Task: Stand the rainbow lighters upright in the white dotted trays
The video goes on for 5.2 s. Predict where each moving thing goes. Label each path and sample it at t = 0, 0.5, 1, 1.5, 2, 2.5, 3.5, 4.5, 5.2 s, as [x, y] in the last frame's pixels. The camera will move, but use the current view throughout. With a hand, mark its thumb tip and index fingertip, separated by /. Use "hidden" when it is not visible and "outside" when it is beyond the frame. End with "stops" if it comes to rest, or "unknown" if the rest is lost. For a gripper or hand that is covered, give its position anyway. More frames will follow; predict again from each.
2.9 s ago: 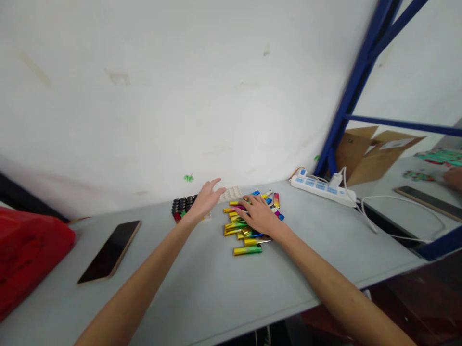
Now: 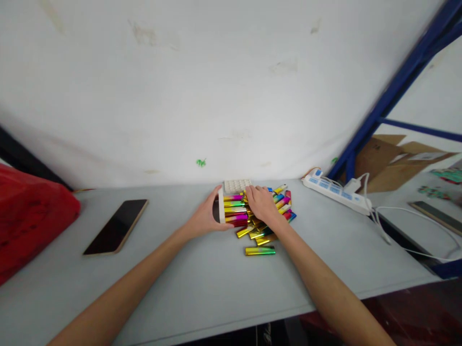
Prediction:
white dotted tray: [221, 206] [221, 206] [222, 205] [219, 208] [219, 207] [217, 208] [206, 204] [192, 201] [216, 184]
bunch of rainbow lighters: [235, 210] [235, 210] [231, 210] [233, 211] [231, 211] [229, 213] [230, 218] [235, 220] [237, 218]
left hand: [235, 226]/[226, 184] [235, 226]/[226, 184] [234, 227]/[222, 183] [233, 227]/[223, 187] [231, 228]/[221, 185] [229, 228]/[220, 186] [216, 224]/[208, 184] [185, 213]/[182, 201] [218, 188]/[208, 182]
right hand: [246, 193]/[244, 193] [243, 191]/[240, 192] [233, 202]/[232, 200] [238, 196]/[236, 193] [227, 206]/[226, 204] [229, 204]/[225, 196] [217, 216]/[215, 210] stops

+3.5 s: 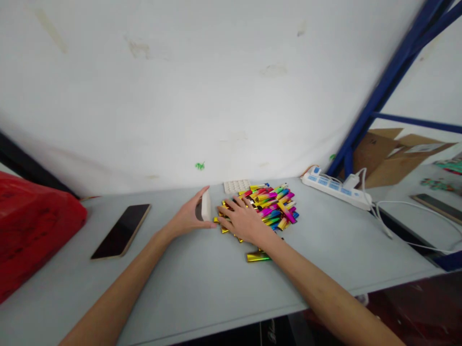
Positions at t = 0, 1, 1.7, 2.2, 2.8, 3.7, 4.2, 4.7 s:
white dotted tray: [206, 207] [193, 204] [216, 186] [211, 190] stops
white dotted tray: [237, 186] [237, 186] [237, 186] [239, 184] [188, 216] [209, 229] stops
blue and gold lighter: hidden hidden hidden hidden hidden [265, 171] [224, 203] [225, 211]
left hand: [217, 226]/[208, 187] [187, 217]/[184, 205] [219, 190]/[209, 184] [228, 190]/[226, 191] [166, 229]/[162, 230] [198, 246]/[203, 226] [204, 244]/[203, 222] [204, 245]/[202, 223]
right hand: [218, 218]/[216, 212] [216, 217]/[218, 213] [215, 216]/[217, 212] [214, 217]/[215, 211] [227, 200]/[229, 205] [265, 175]/[263, 175] [219, 189]/[223, 200] [212, 208]/[228, 218]

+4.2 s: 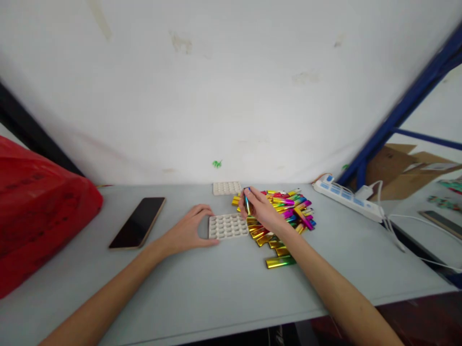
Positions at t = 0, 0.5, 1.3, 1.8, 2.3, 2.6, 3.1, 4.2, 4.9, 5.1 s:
white dotted tray: [228, 226] [227, 226] [227, 232] [224, 234] [226, 229] [225, 228] [229, 227] [227, 227] [221, 231] [219, 232]
blue and gold lighter: [247, 202] [247, 211] [224, 215] [217, 216] [214, 212] stops
green and gold lighter: hidden hidden hidden hidden [255, 204] [254, 200] [254, 207] [248, 212] [218, 220] [215, 217]
right hand: [242, 188]/[241, 199] [229, 206]/[243, 217] [218, 212]/[227, 221] [215, 221]/[218, 216] [249, 209]/[248, 206] [248, 201]/[246, 200] [238, 202]/[242, 195] [229, 208]/[235, 217] [213, 224]/[216, 223] [214, 223]/[217, 221]

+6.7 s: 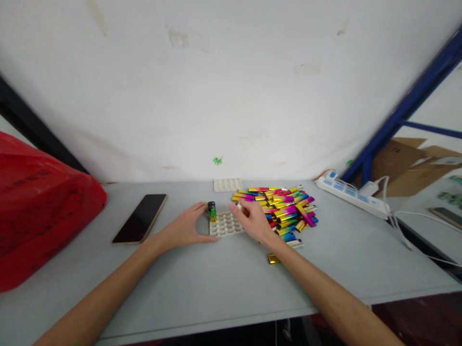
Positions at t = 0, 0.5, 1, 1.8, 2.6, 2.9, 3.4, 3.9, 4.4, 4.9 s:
white dotted tray: [229, 223] [227, 224] [222, 226] [230, 219] [237, 214] [237, 213] [233, 215] [232, 216] [230, 217] [231, 222]
silver and gold lighter: [240, 207] [234, 209] [218, 218] [222, 208] stops
red and gold lighter: hidden hidden hidden hidden [262, 196] [251, 205] [245, 209] [240, 213] [233, 216] [226, 215]
left hand: [217, 240]/[215, 210] [218, 241]/[215, 211] [218, 240]/[216, 212] [217, 235]/[213, 212] [226, 229]/[222, 201] [228, 228]/[224, 204] stops
right hand: [223, 204]/[243, 217] [222, 209]/[232, 219] [214, 220]/[219, 222] [262, 205]/[258, 200] [264, 197]/[260, 200] [243, 193]/[249, 206] unknown

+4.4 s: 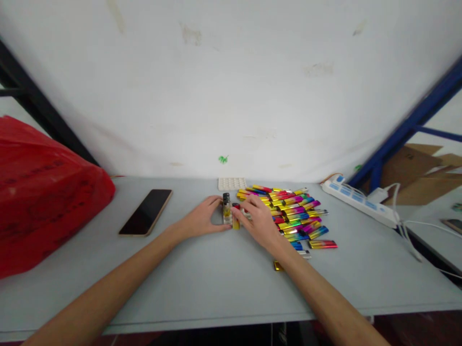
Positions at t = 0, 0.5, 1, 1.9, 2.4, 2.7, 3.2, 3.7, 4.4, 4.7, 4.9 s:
white dotted tray: [232, 216] [233, 222] [232, 221] [242, 213] [241, 214] [239, 216] [239, 214] [238, 215] [238, 214] [238, 214] [235, 219]
red and gold lighter: [236, 215] [229, 214] [229, 210] [225, 211] stops
blue and gold lighter: hidden hidden hidden [265, 204] [255, 199] [247, 210] [250, 207] [249, 210] [249, 212] [246, 211] [236, 211]
right hand: [229, 209]/[236, 216] [224, 215]/[226, 217] [225, 216]/[227, 217] [263, 206]/[261, 205] [250, 195]/[248, 201] [234, 207]/[239, 206] [241, 197]/[243, 213] [244, 192]/[251, 219] [243, 194]/[250, 220] [237, 198]/[233, 211] [228, 212]/[234, 215]

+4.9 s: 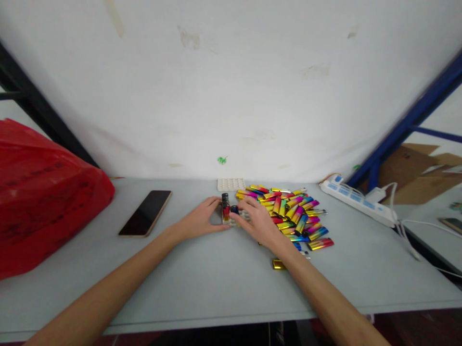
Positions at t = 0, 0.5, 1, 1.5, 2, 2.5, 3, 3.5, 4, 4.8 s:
blue and gold lighter: [235, 211] [231, 213] [227, 215] [220, 219] stops
green and gold lighter: hidden hidden hidden hidden [263, 196] [272, 190] [269, 194] [260, 200] [240, 205] [231, 204]
right hand: [228, 212]/[233, 216] [224, 217]/[229, 219] [225, 216]/[231, 217] [261, 204]/[255, 199] [258, 197]/[257, 199] [273, 174]/[272, 182] [254, 186]/[265, 200] [248, 196]/[256, 207] [236, 204]/[238, 210] [264, 203]/[261, 195]

